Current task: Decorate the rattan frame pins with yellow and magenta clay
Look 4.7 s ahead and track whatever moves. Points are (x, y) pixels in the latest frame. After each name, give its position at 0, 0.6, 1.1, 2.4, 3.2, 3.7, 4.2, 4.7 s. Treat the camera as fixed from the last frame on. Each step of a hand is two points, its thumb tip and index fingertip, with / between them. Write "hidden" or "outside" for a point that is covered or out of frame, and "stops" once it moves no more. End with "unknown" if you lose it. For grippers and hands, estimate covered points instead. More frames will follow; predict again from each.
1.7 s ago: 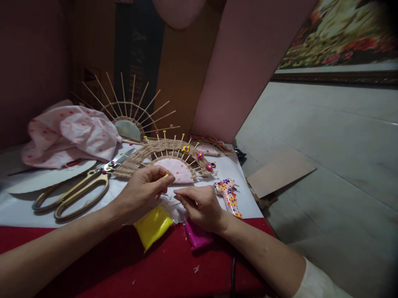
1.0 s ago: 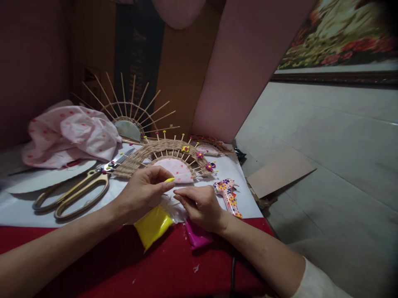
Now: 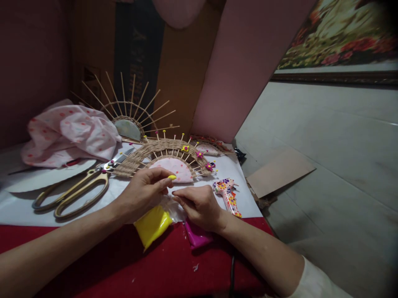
small strip of yellow clay: (172, 177) (173, 180) (170, 176) (173, 184) (178, 185) stops
left hand: (176, 180)/(175, 186) (178, 186)/(174, 184) (175, 178)/(171, 187) (175, 174)/(165, 193) (179, 186)/(178, 186) (179, 185)/(178, 184) (180, 186)/(180, 185) (181, 184)/(180, 181)
right hand: (176, 199)/(173, 199) (176, 201)/(173, 204) (175, 202)/(172, 202) (177, 193)/(185, 174) (182, 190)/(180, 185) stops

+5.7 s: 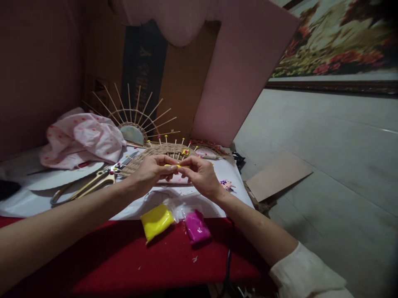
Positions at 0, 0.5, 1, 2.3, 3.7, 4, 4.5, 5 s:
small strip of yellow clay: (178, 166) (178, 173) (182, 176) (177, 178) (173, 181) (175, 180) stops
left hand: (182, 167)/(181, 167) (179, 173)/(179, 175) (179, 176)/(178, 178) (178, 179)/(176, 181) (179, 176)/(172, 186) (180, 175)/(169, 188) (179, 176)/(172, 185) (179, 177)/(169, 187)
right hand: (176, 168)/(179, 167) (180, 175)/(178, 175) (178, 179)/(178, 177) (179, 181)/(178, 179) (178, 182)/(178, 179) (180, 180)/(180, 175) (180, 179)/(179, 179) (179, 181)/(180, 179)

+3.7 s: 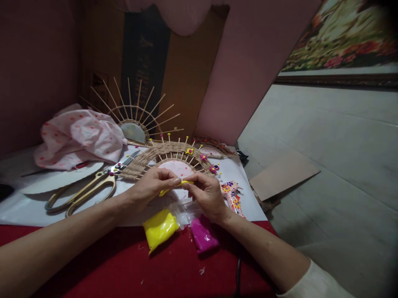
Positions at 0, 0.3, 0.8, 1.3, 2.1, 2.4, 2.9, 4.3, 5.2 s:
small strip of yellow clay: (177, 184) (180, 182) (182, 181) (181, 183) (183, 178) (177, 179) (176, 184) (182, 183) (184, 183)
right hand: (183, 184)/(183, 182) (184, 183)/(184, 177) (185, 182)/(184, 181) (183, 184)/(185, 181) (186, 181)/(187, 179) (189, 178)/(188, 177) (186, 182)/(185, 181) (182, 184)/(184, 186) (182, 185)/(183, 184)

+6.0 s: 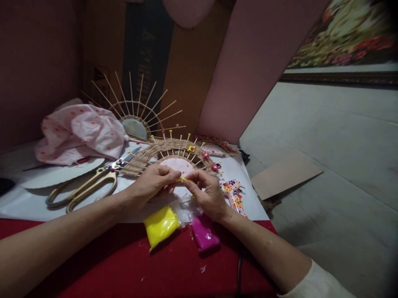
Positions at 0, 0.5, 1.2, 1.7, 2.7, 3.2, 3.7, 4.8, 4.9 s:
left hand: (185, 171)/(171, 190) (185, 177)/(178, 187) (185, 179)/(175, 188) (187, 179)/(176, 193) (186, 181)/(176, 192) (185, 175)/(176, 194) (184, 175)/(176, 194) (183, 173)/(177, 184) (184, 174)/(178, 184)

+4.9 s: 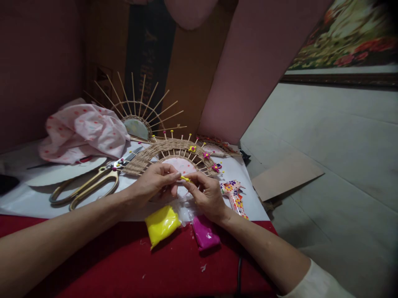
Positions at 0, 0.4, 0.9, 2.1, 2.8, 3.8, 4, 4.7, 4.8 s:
small strip of yellow clay: (184, 178) (184, 177) (184, 177) (183, 174) (181, 177) (179, 180) (178, 185) stops
left hand: (185, 173)/(179, 183) (183, 171)/(179, 186) (183, 170)/(179, 185) (182, 167)/(184, 183) (183, 169)/(185, 180) (186, 175)/(182, 185) (189, 180)/(184, 189) (188, 181)/(181, 189) (187, 177)/(181, 191)

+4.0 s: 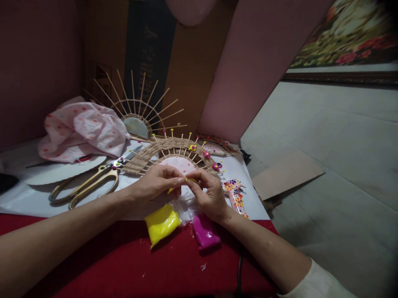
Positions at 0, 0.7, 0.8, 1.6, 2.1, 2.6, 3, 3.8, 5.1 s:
small strip of yellow clay: (178, 184) (177, 183) (177, 183) (171, 189) (167, 191) (165, 194) (175, 183) (177, 181) (173, 178)

